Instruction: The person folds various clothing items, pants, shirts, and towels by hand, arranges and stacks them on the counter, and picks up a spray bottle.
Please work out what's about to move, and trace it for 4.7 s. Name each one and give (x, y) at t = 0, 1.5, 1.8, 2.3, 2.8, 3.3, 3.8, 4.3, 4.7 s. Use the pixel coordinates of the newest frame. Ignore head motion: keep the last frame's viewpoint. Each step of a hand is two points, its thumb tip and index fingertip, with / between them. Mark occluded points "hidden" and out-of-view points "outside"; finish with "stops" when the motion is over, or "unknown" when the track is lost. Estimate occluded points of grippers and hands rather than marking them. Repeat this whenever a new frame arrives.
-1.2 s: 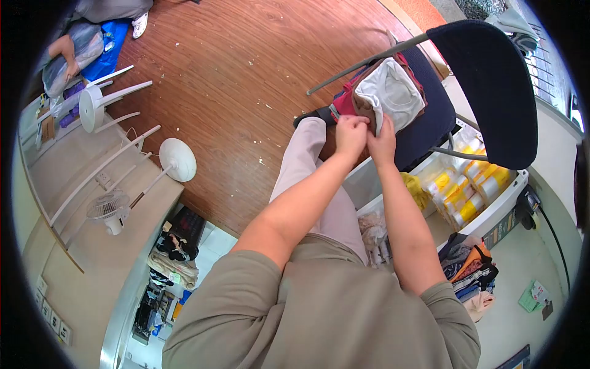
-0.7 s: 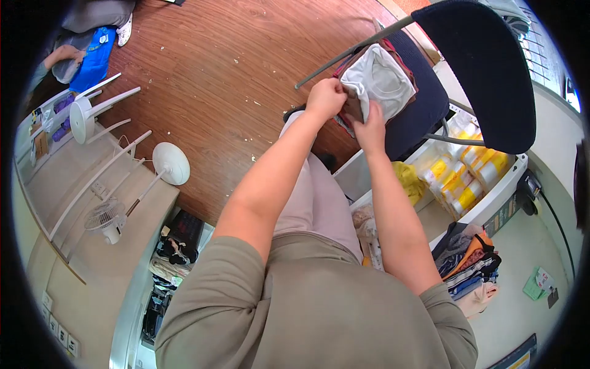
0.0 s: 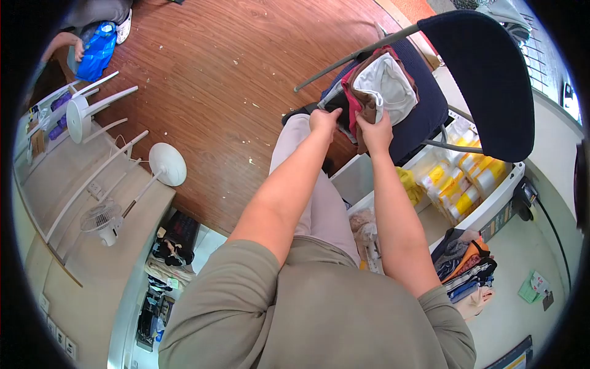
folded white T-shirt: (387, 88) (380, 89) (381, 88) (409, 87) (417, 179) outside (407, 347) (414, 355) outside
stack of folded clothes with brown shirt: (360, 103) (344, 103) (347, 102) (376, 108) (451, 137) (485, 339) (381, 313) (405, 318) (405, 318)
left hand: (339, 110)/(332, 116) (338, 117)/(335, 120) (337, 110)/(333, 112) (341, 95)/(358, 103) (416, 157)/(419, 172) outside (418, 340)/(423, 326) (445, 340)/(429, 339) outside
right hand: (357, 114)/(373, 106) (351, 121)/(362, 108) (351, 118)/(363, 106) (386, 128)/(395, 113) (417, 273)/(466, 230) outside (392, 352)/(395, 362) (400, 358)/(403, 351) outside

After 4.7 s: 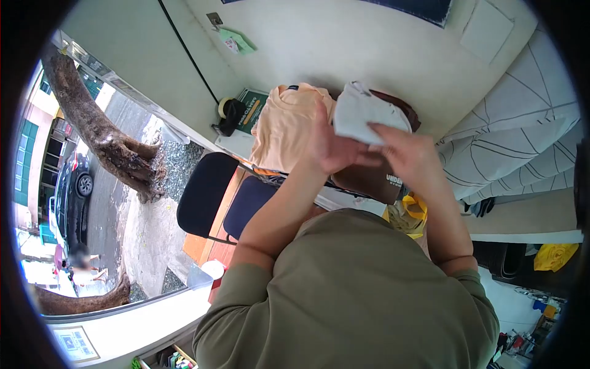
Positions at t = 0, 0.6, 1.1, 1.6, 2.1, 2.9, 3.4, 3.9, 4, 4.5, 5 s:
folded white T-shirt: (367, 115) (297, 131) stops
blue spray bottle: hidden hidden hidden hidden hidden hidden hidden hidden hidden (303, 245) (347, 223)
left hand: (324, 100)/(363, 115) (275, 108)/(269, 93) (289, 116)/(280, 96) (210, 216)/(209, 210) (225, 261)/(226, 259) (242, 143)/(242, 139) (303, 132)/(304, 106) (228, 241)/(229, 235) (234, 268)/(235, 262) (297, 261)/(293, 239) (298, 269)/(300, 255)
right hand: (376, 149)/(373, 132) (349, 134)/(362, 114) (335, 122)/(346, 106) (241, 55)/(239, 51) (235, 32)/(227, 25) (313, 143)/(322, 115) (301, 163)/(302, 154) (312, 183)/(324, 177) (316, 184)/(325, 180) (305, 236)/(310, 228) (349, 186)/(355, 190)

